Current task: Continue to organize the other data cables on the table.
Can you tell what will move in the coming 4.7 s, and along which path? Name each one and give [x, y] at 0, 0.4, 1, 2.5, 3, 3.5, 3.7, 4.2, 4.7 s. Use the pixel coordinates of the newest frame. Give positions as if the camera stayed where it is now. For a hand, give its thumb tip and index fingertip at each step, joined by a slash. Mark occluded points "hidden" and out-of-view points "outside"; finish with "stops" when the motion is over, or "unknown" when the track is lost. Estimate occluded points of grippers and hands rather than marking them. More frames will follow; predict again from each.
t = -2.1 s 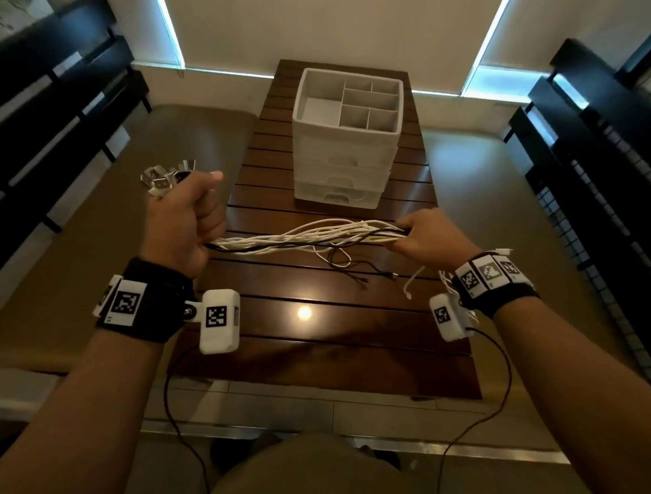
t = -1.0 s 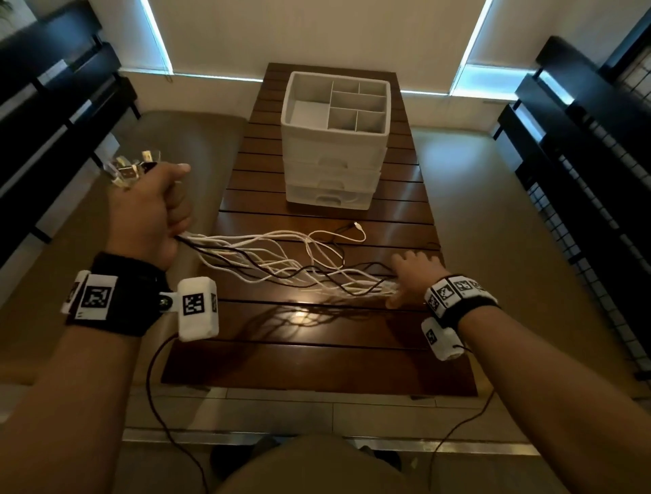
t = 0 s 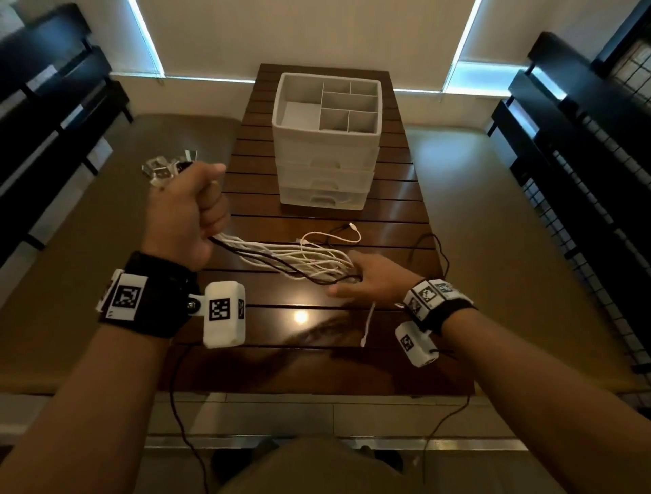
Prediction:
bundle of white and black data cables: [295, 261] [301, 277] [311, 263] [295, 273] [296, 287] [294, 288] [276, 259] [284, 260] [291, 267]
left hand: [221, 171]/[189, 193] [213, 188]/[191, 217] [287, 176]/[264, 193] [298, 227]/[289, 209] unknown
right hand: [328, 287]/[340, 276] [389, 276]/[401, 264] [334, 173]/[336, 164] [201, 165]/[214, 194] [205, 201]/[253, 228] [251, 229]/[254, 269] [254, 273]/[281, 287] [343, 284]/[370, 295] [367, 305]/[385, 312]

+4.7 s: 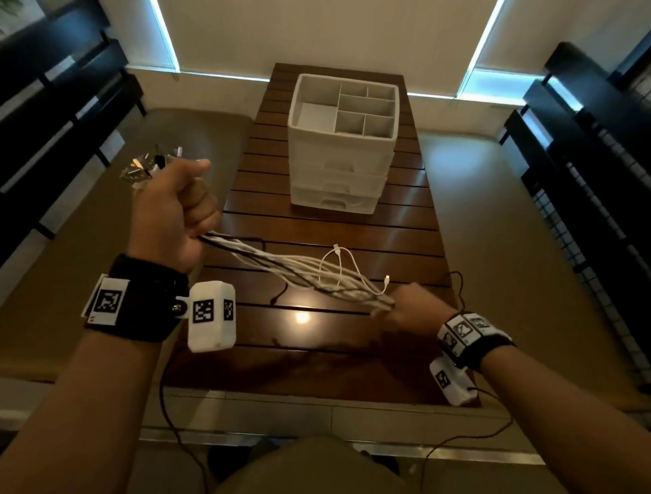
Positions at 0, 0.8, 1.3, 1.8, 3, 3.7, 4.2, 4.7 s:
bundle of white and black data cables: [303, 270] [291, 282] [309, 272] [313, 279] [307, 297] [317, 279] [298, 237] [277, 230]
left hand: [206, 167]/[168, 193] [225, 186]/[191, 207] [261, 175]/[242, 201] [309, 193]/[291, 216] [307, 194]/[315, 214] unknown
right hand: [376, 311]/[394, 319] [346, 283]/[339, 278] [363, 208]/[358, 210] [333, 215]/[330, 210] [232, 201]/[266, 223] [282, 192]/[276, 193] [290, 253]/[304, 255] [361, 264]/[367, 273]

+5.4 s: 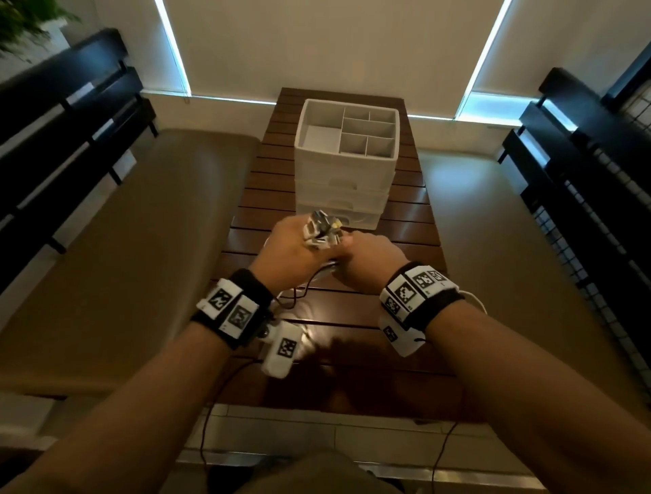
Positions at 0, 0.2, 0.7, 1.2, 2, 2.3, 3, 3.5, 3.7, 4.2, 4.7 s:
bundle of white and black data cables: [310, 263] [314, 261] [286, 265] [287, 272] [322, 256] [306, 242] [333, 258] [372, 268] [391, 272] [342, 239] [297, 236]
left hand: [346, 242]/[341, 240] [339, 232]/[341, 227] [325, 236]/[308, 238] [324, 257]/[311, 250] [329, 250]/[315, 255] [315, 230]/[304, 234] [326, 251]/[312, 265] [373, 267]/[361, 276] [387, 275]/[377, 284] [322, 236]/[309, 247] [258, 235]/[245, 251]
right hand: [334, 263]/[334, 256] [337, 238]/[340, 239] [298, 255]/[329, 248] [319, 236]/[325, 240] [396, 253]/[413, 268] [363, 254]/[386, 269] [408, 268]/[424, 283] [453, 279]/[461, 290] [471, 271]/[484, 285] [423, 243]/[427, 247] [406, 267]/[417, 244]

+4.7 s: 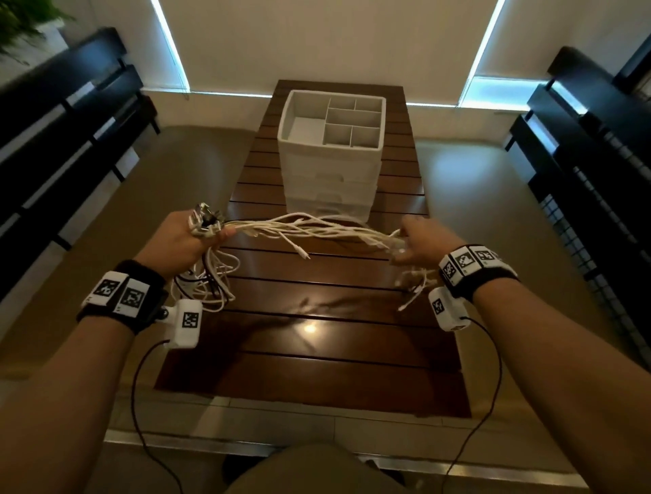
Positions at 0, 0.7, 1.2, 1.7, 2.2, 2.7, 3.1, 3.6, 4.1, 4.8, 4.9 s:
bundle of white and black data cables: [275, 230] [269, 245] [275, 247] [234, 241] [243, 218] [262, 237] [246, 223] [240, 212] [262, 213] [283, 192] [284, 192]
left hand: [233, 229]/[219, 245] [272, 243]/[260, 251] [241, 185]/[240, 202] [229, 158]/[207, 180] [206, 133]/[185, 165] [200, 142]/[180, 171] [211, 142]/[196, 171] [220, 160]/[211, 180] [261, 176]/[274, 182] [266, 185]/[265, 217] [258, 178]/[256, 210]
right hand: [390, 259]/[402, 236] [305, 242]/[319, 243] [350, 243]/[358, 246] [235, 263]/[231, 200] [245, 230]/[257, 236] [294, 270]/[307, 229] [233, 235]/[245, 233] [240, 219]/[256, 234] [262, 219]/[278, 233] [281, 201]/[296, 212] [287, 209]/[298, 219]

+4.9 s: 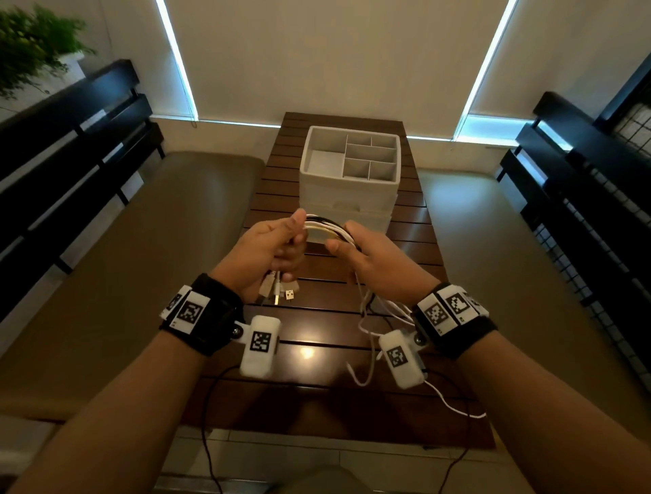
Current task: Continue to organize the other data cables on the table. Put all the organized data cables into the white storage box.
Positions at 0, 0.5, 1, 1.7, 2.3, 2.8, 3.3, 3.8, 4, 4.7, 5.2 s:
bundle of white and black data cables: [325, 226] [310, 213] [301, 214] [299, 221] [310, 239] [325, 268] [324, 236] [333, 221] [331, 233] [312, 270] [294, 243]
left hand: [303, 213]/[302, 244] [290, 171]/[310, 201] [327, 192]/[322, 206] [310, 190]/[302, 206] [323, 203]/[320, 221] [340, 226]/[334, 238] [325, 235]/[328, 241] [341, 227]/[345, 238] [342, 241]/[340, 253] [319, 206]/[301, 228] [281, 157]/[266, 198]
right hand: [327, 242]/[335, 251] [312, 183]/[299, 198] [311, 220]/[300, 222] [300, 259]/[321, 253] [296, 277]/[306, 277] [340, 160]/[319, 175] [325, 141]/[324, 188] [325, 132]/[326, 174] [327, 154]/[341, 179] [319, 249]/[315, 263] [305, 277]/[306, 283]

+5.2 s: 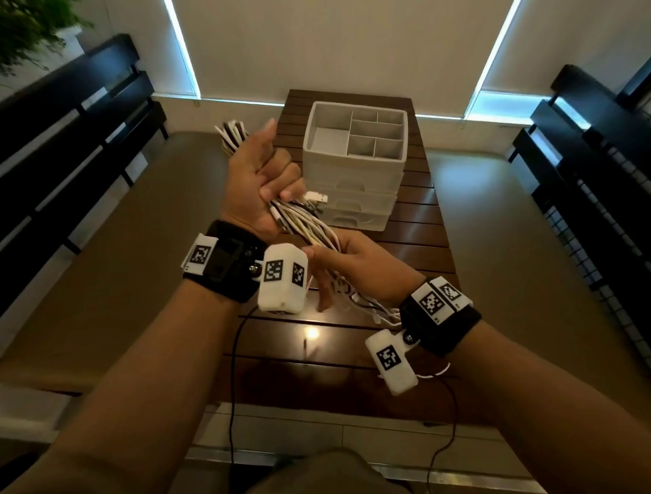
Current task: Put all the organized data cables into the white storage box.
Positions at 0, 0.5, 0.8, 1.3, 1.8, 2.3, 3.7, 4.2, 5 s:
bundle of white and black data cables: [295, 219] [288, 213] [288, 228] [315, 238] [317, 228] [315, 228] [332, 225] [347, 226] [381, 242]
left hand: [281, 128]/[266, 171] [266, 121]/[245, 170] [284, 146]/[261, 172] [344, 196]/[326, 223] [346, 189]/[343, 222] [333, 187]/[335, 210] [353, 201]/[357, 214] [369, 202]/[367, 226] [404, 236]/[403, 241]
right hand: [307, 254]/[307, 261] [304, 251]/[301, 253] [320, 264]/[327, 272] [325, 259]/[321, 243] [317, 234]/[336, 228] [338, 201]/[342, 214] [363, 201]/[366, 215] [375, 196]/[377, 215] [412, 224]/[408, 233]

